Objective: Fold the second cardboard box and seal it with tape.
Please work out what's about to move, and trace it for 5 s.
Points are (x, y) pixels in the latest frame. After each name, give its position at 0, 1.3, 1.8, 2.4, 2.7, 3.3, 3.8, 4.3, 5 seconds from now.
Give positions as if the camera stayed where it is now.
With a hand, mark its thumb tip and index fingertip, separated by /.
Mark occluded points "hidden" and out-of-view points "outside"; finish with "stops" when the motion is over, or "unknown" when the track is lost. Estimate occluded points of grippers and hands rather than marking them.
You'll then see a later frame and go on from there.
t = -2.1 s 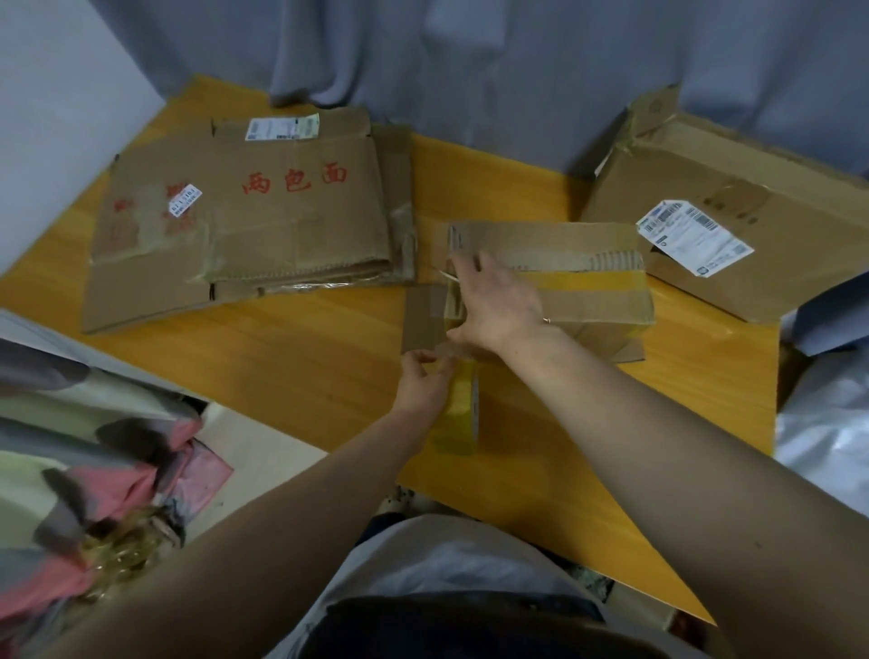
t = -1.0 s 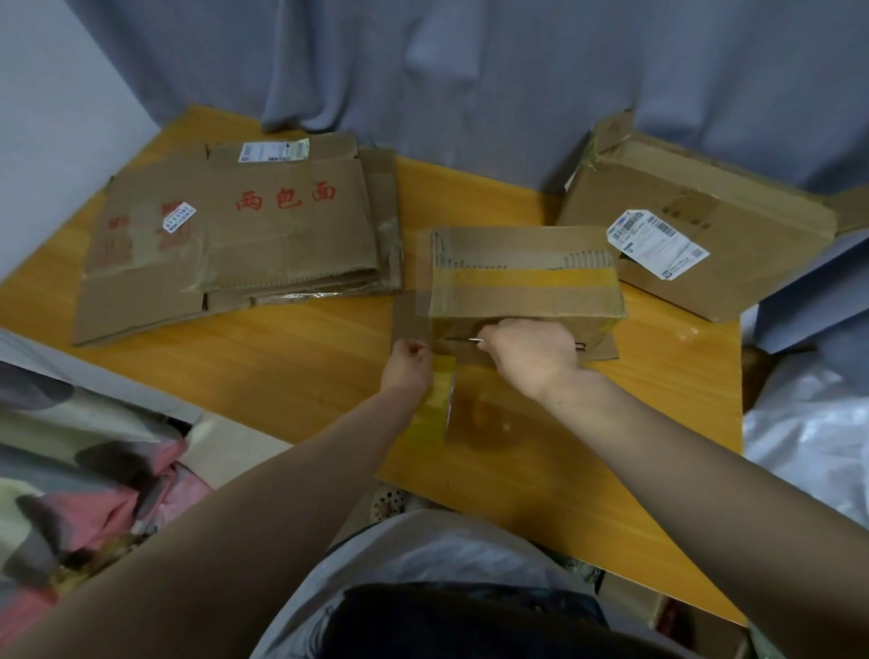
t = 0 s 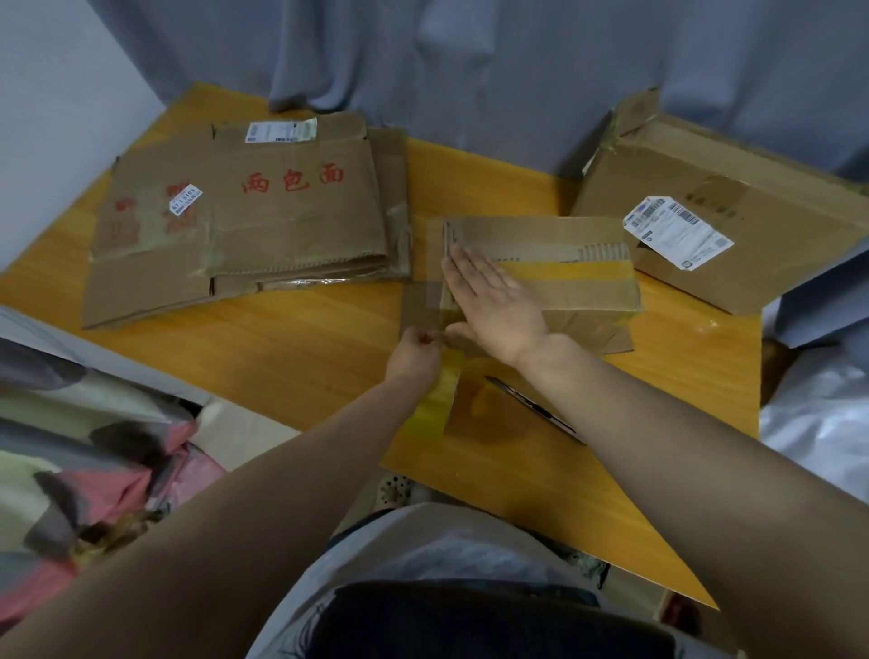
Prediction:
roll of yellowish packing tape: (432, 398) (395, 420) (384, 413) (351, 393) (336, 403) (326, 399) (326, 394) (332, 387) (318, 379)
left hand: (437, 335)/(434, 335) (405, 353)/(409, 356) (398, 352)/(400, 350) (374, 360)/(370, 340) (356, 357)/(349, 350) (339, 337)/(341, 351) (341, 345)/(340, 346) (346, 348)/(334, 332) (328, 321)/(334, 336)
right hand: (444, 322)/(448, 247) (448, 324)/(444, 254) (426, 315)/(432, 267) (385, 334)/(387, 341) (365, 324)/(362, 332) (361, 339)/(354, 289) (351, 332)/(355, 315) (348, 323)/(349, 324) (341, 318)/(353, 326)

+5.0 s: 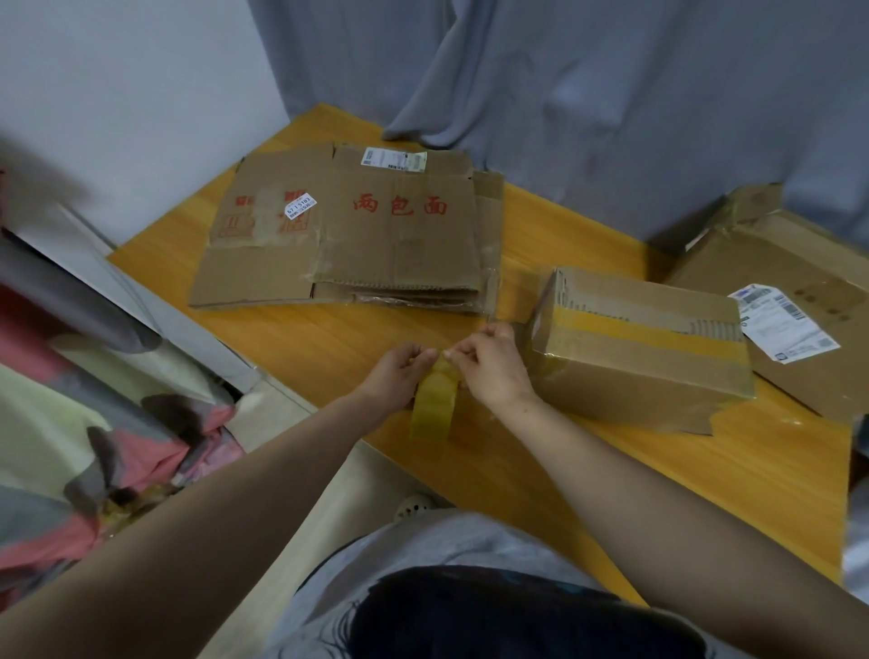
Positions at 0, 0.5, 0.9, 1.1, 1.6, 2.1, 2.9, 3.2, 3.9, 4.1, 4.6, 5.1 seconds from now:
small cardboard box with yellow tape stripe: (639, 348) (639, 348) (639, 348) (626, 344) (633, 350) (585, 316) (582, 309) (585, 307) (586, 304) (587, 302) (589, 296) (590, 290)
roll of yellowish packing tape: (434, 405) (400, 374) (405, 363) stops
left hand: (434, 348)/(436, 363) (416, 338)/(391, 320) (489, 305)/(493, 277) (584, 309)/(598, 278) (585, 308)/(555, 294) (574, 300)/(532, 289) (522, 292)/(525, 308) (520, 329)/(542, 303) (536, 333)/(531, 327) (531, 326)/(524, 315) (567, 315)/(566, 300) (579, 316)/(577, 301)
right hand: (446, 347)/(451, 356) (447, 338)/(452, 341) (573, 316)/(563, 306) (615, 342)/(611, 321) (610, 342)/(605, 332) (626, 325)/(629, 330) (652, 329)/(638, 330) (634, 390)/(610, 353) (614, 366)/(611, 367) (618, 348)/(626, 358) (605, 337)/(607, 334) (588, 321)/(613, 323)

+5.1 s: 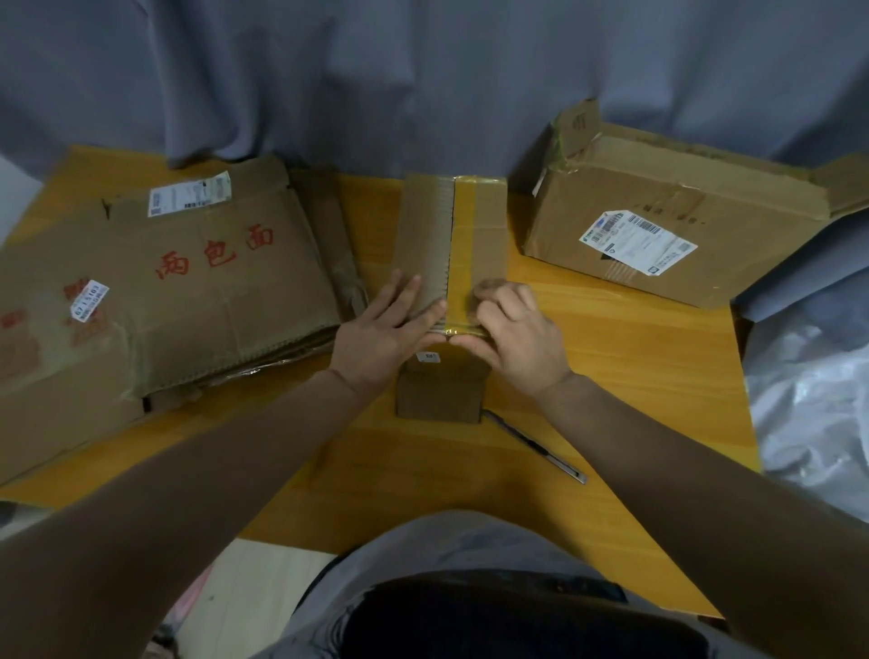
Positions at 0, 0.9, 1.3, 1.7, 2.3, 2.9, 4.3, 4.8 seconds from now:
small cardboard box with yellow tape stripe: (448, 288) (446, 281) (449, 280) (451, 282) (450, 278) (449, 277) (451, 280) (470, 211)
left hand: (442, 330)/(438, 307) (445, 320)/(439, 296) (444, 329)/(459, 301) (409, 331)/(419, 286) (433, 323)/(440, 289) (433, 314)/(436, 288) (423, 276)/(383, 255) (417, 283)/(395, 240)
right hand: (453, 333)/(481, 320) (460, 323)/(477, 319) (477, 329)/(477, 322) (502, 336)/(480, 306) (472, 322)/(483, 316) (476, 318)/(486, 319) (508, 283)/(530, 250) (519, 250)/(520, 221)

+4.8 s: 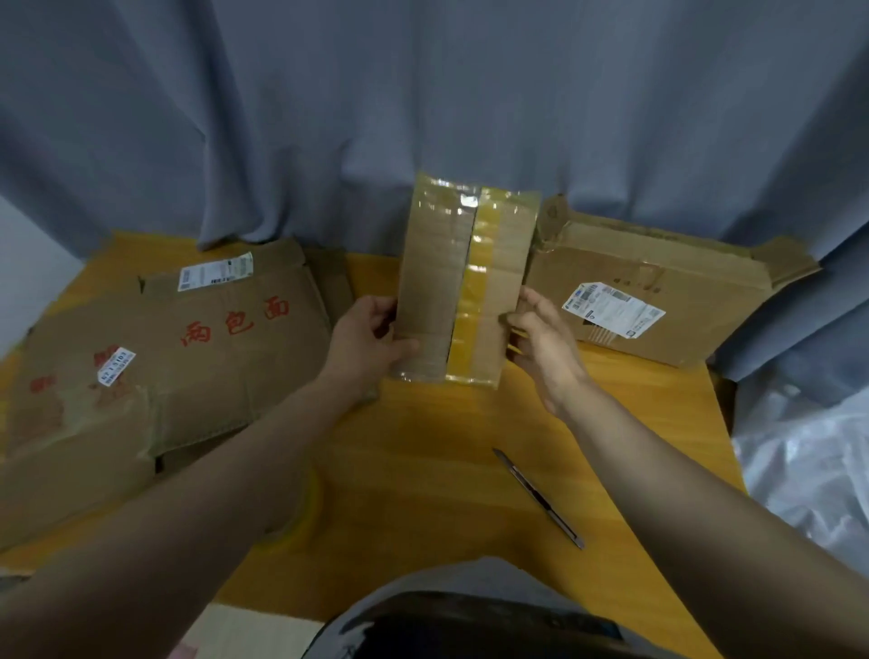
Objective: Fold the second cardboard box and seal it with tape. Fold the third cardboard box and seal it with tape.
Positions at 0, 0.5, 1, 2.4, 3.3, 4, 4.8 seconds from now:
small cardboard box with yellow tape stripe: (463, 285) (441, 334) (449, 360) (420, 285) (464, 254) stops
cardboard box with red Chinese characters: (174, 370) (174, 370) (174, 370) (174, 370) (174, 370) (186, 367) (50, 283)
left hand: (419, 345)/(400, 309) (374, 260)/(386, 340) (396, 412)/(415, 392) (389, 329)/(377, 245) (382, 315)/(361, 268) (220, 448)/(205, 391) outside
right hand: (506, 317)/(506, 293) (503, 303)/(485, 318) (536, 366)/(507, 359) (497, 318)/(527, 315) (464, 321)/(454, 318) (313, 373)/(340, 371) (209, 263)/(208, 277)

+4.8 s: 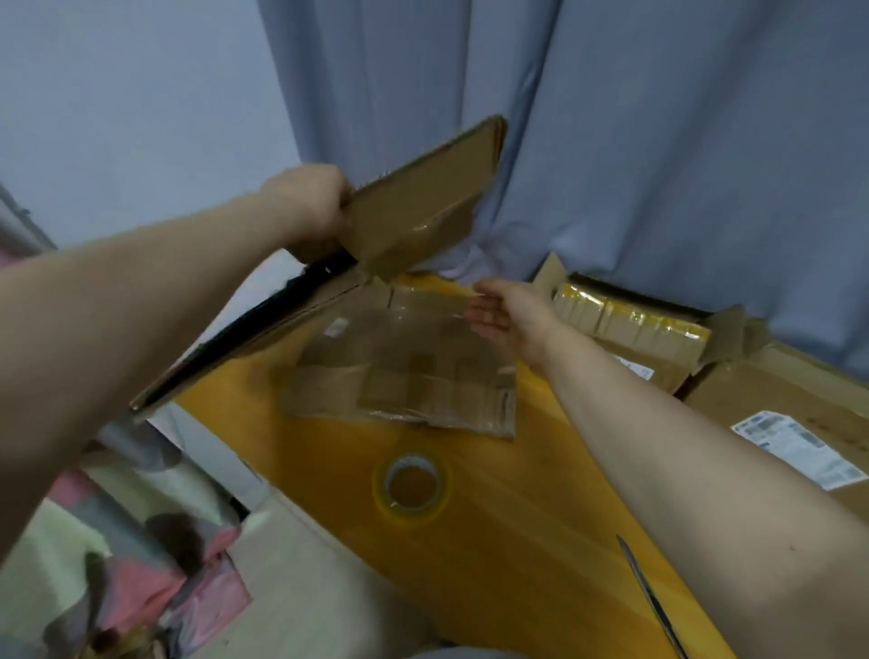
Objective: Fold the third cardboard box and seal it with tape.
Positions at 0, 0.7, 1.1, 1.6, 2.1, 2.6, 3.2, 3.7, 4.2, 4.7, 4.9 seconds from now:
cardboard box with red Chinese characters: (339, 265) (631, 425) (685, 457) (720, 460) (670, 500) (655, 492) (656, 476) (658, 497) (657, 486) (722, 551) (722, 542)
left hand: (344, 220)/(336, 222) (765, 137)/(707, 170) (680, 192)/(654, 210) (633, 188)/(609, 182) (571, 341)/(562, 352) (585, 339)/(617, 277) (580, 331)/(614, 286) (580, 337)/(618, 289) (613, 351)/(664, 303) (663, 390)/(704, 316) (666, 391)/(709, 325)
right hand: (475, 282)/(471, 291) (766, 269)/(720, 228) outside/(842, 330) outside outside (818, 397)/(797, 382) (805, 375)/(761, 372) (761, 536)/(696, 380) (729, 519)/(685, 390) outside outside

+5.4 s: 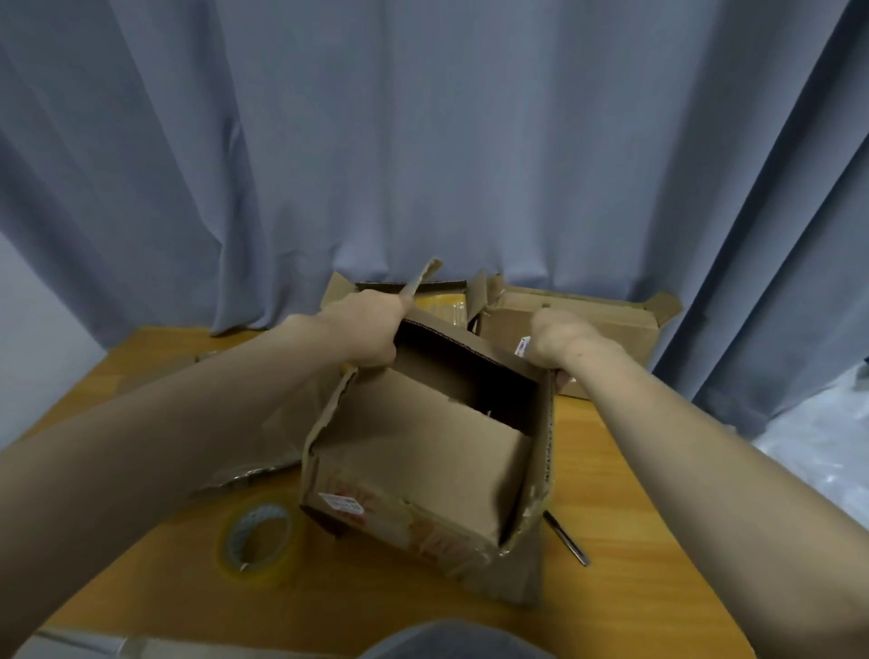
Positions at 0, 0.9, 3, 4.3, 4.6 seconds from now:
roll of yellowish packing tape: (259, 538) (259, 538) (301, 499) (443, 347) (469, 360)
cardboard box with red Chinese characters: (434, 442) (416, 449) (429, 446) (447, 470) (447, 470)
left hand: (381, 345)/(405, 308) (389, 441)/(395, 410) (326, 501)/(308, 491) (442, 346)/(452, 342) (458, 413)/(463, 383)
right hand: (540, 352)/(538, 366) (432, 429)/(428, 406) (420, 448)/(423, 403) (498, 391)/(489, 375) (468, 370)/(467, 357)

